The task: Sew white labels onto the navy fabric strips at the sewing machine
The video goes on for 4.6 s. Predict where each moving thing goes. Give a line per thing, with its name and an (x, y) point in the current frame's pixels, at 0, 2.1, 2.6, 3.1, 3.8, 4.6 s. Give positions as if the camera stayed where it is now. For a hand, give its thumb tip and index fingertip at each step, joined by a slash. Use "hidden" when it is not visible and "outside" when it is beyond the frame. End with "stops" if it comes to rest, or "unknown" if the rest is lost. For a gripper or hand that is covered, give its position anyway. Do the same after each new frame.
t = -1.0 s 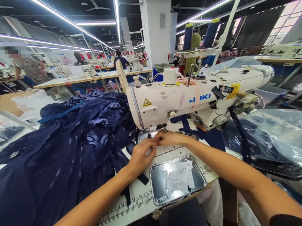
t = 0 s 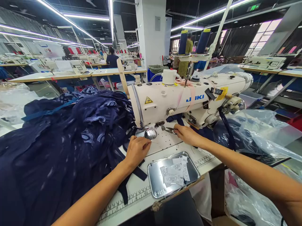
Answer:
metal thread snips: (172, 131) (181, 135) stops
left hand: (149, 142)/(151, 145) (143, 137)/(145, 138) stops
right hand: (175, 131)/(174, 132) (254, 72)/(239, 91) unknown

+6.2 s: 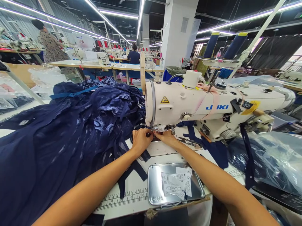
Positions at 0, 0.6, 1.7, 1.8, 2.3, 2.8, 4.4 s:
left hand: (152, 134)/(153, 135) (149, 135)/(151, 138) (147, 133)/(147, 136) (147, 134)/(147, 137) (145, 136)/(147, 138) (145, 134)/(147, 137) (146, 131)/(145, 135)
right hand: (154, 133)/(153, 134) (160, 137)/(158, 139) unknown

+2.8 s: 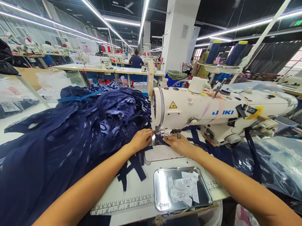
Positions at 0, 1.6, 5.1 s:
short navy fabric strip: (161, 140) (160, 143) (150, 133)
left hand: (150, 137)/(152, 141) (151, 135)/(150, 138) (142, 136)/(145, 135)
right hand: (170, 142)/(163, 140) (166, 146)/(163, 146) (163, 132)/(163, 130)

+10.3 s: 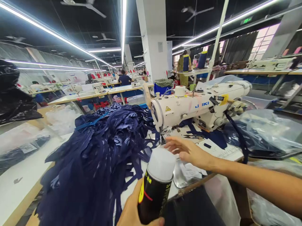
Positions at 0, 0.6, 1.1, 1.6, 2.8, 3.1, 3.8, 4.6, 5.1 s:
black spray can: (153, 196) (175, 189) (170, 179) (167, 162) (166, 161) (157, 174) outside outside outside
translucent white spray can cap: (162, 163) (187, 135) hidden hidden hidden hidden (161, 181) outside outside
left hand: (166, 213)/(155, 178) (186, 195)/(178, 175) (177, 164)/(175, 162) (170, 149)/(171, 153) (168, 150)/(169, 153) (163, 162)/(164, 161) outside/(158, 208) outside outside
right hand: (172, 158)/(164, 143) (183, 139)/(183, 130) (172, 147)/(170, 140) (164, 136)/(164, 138) (164, 135)/(164, 137) (177, 146)/(175, 135) (163, 189)/(151, 164) (151, 189)/(138, 186) unknown

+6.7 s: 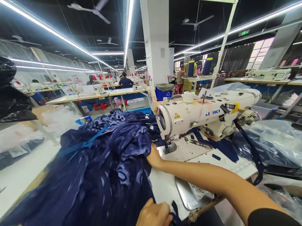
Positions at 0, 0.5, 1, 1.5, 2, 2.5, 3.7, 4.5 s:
pile of navy garments: (101, 169) (106, 159) stops
navy garment strap: hidden (156, 157) (175, 165) (174, 153) (172, 154) (170, 155) (164, 158) (172, 149)
white printed label: hidden hidden hidden hidden (201, 169) (173, 158) (169, 156) (174, 146)
left hand: (160, 208)/(163, 215) (159, 158)/(157, 160) (173, 162)/(173, 164) (176, 153)/(173, 157) (177, 155)/(174, 158) (178, 159)/(175, 160) (172, 158)/(172, 162) (173, 154)/(171, 158)
right hand: (144, 150)/(143, 141) (154, 151)/(151, 142) (213, 161)/(215, 164) (195, 179)/(193, 178) (199, 164)/(202, 166) (176, 152)/(178, 151) (189, 138)/(187, 138) (181, 145)/(181, 148)

